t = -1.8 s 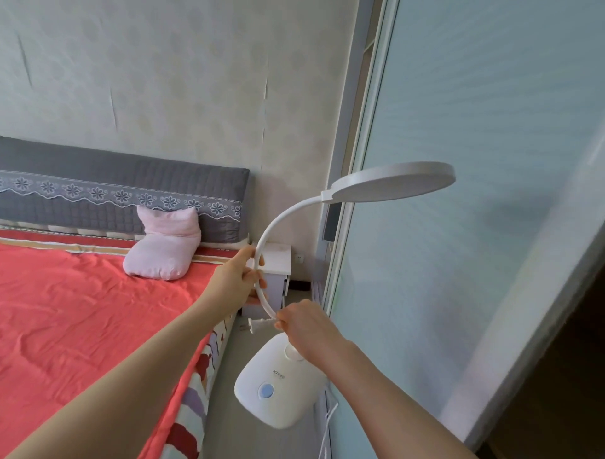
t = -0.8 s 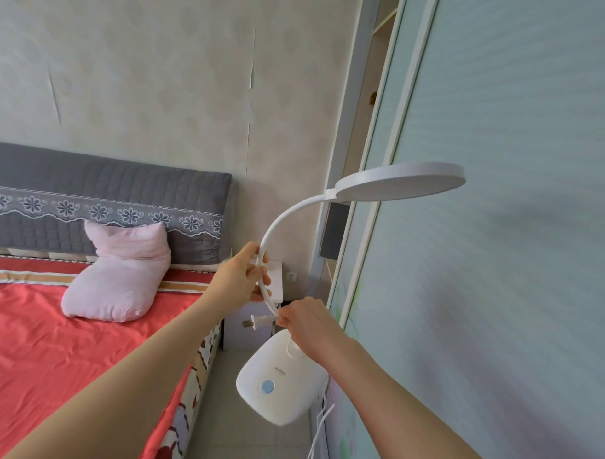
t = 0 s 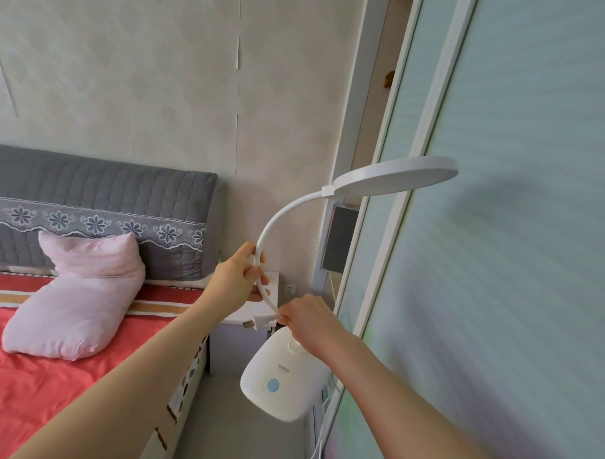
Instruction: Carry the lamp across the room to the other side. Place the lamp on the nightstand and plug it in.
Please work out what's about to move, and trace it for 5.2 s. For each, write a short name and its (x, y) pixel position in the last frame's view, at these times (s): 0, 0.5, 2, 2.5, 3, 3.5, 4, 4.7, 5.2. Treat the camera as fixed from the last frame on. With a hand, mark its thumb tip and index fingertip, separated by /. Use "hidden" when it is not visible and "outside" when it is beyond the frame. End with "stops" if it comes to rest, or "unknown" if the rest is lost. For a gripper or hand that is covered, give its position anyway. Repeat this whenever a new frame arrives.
white gooseneck desk lamp: (263, 237) (249, 201) (269, 187) (268, 198) (265, 221) (250, 241) (244, 252) (244, 254) (248, 256)
white power plug with cord: (259, 323) (246, 268) (269, 225) (266, 231) (264, 251) (249, 268) (242, 277) (241, 277) (269, 274)
left hand: (255, 266)/(262, 265) (242, 225)/(247, 221) (267, 198)/(269, 196) (266, 206)/(268, 204) (263, 229)/(265, 227) (248, 251)/(251, 249) (242, 260)/(245, 258) (243, 260)/(245, 258) (246, 269)/(248, 258)
right hand: (283, 315)/(283, 317) (263, 263)/(263, 266) (282, 220)/(282, 225) (279, 226)/(277, 228) (277, 247)/(275, 249) (261, 266)/(259, 268) (250, 274)/(249, 275) (249, 276)/(249, 276) (272, 279)/(269, 278)

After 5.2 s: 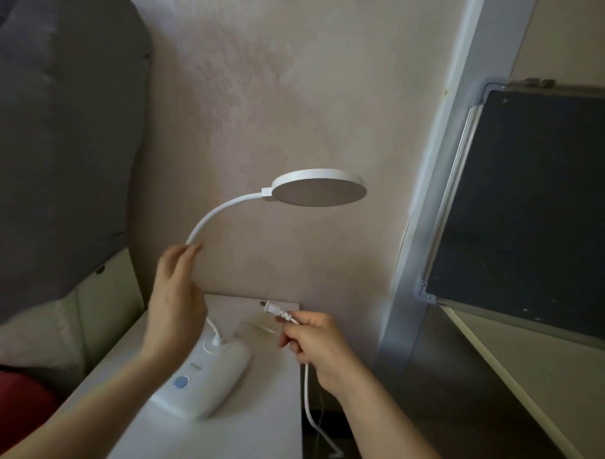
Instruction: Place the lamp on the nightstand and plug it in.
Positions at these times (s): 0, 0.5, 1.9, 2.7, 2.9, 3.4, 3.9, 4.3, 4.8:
white gooseneck desk lamp: (192, 238) (184, 259) stops
white power plug with cord: (274, 309) (313, 307) (346, 350) (336, 350) (334, 347) (330, 348) (329, 344) stops
left hand: (185, 290)/(197, 247) (319, 312)/(325, 325) (346, 386)/(343, 351) (338, 370)/(336, 362) (338, 371)/(338, 364) (341, 363)/(343, 372) (338, 386)/(333, 377) (332, 394)/(325, 376) (340, 394)/(333, 381)
right hand: (283, 326)/(272, 326) (326, 322)/(323, 320) (336, 353)/(337, 360) (327, 353)/(326, 359) (326, 350)/(325, 359) (324, 348)/(334, 350) (323, 345)/(332, 346) (319, 345)/(328, 346) (336, 342)/(336, 342)

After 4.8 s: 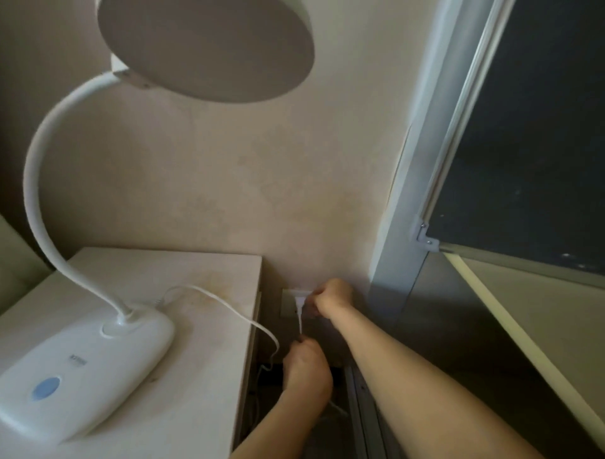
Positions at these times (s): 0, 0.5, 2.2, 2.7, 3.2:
white power plug with cord: (300, 302) (297, 301) (208, 329) stops
left hand: (309, 365)/(303, 348) (298, 327)/(305, 307) (65, 437)/(64, 356) (69, 420)/(76, 370) (59, 431)/outside
right hand: (311, 299)/(311, 299) (308, 299)/(320, 304) (33, 418)/(37, 409) (44, 448)/(47, 420) (38, 448)/(34, 446)

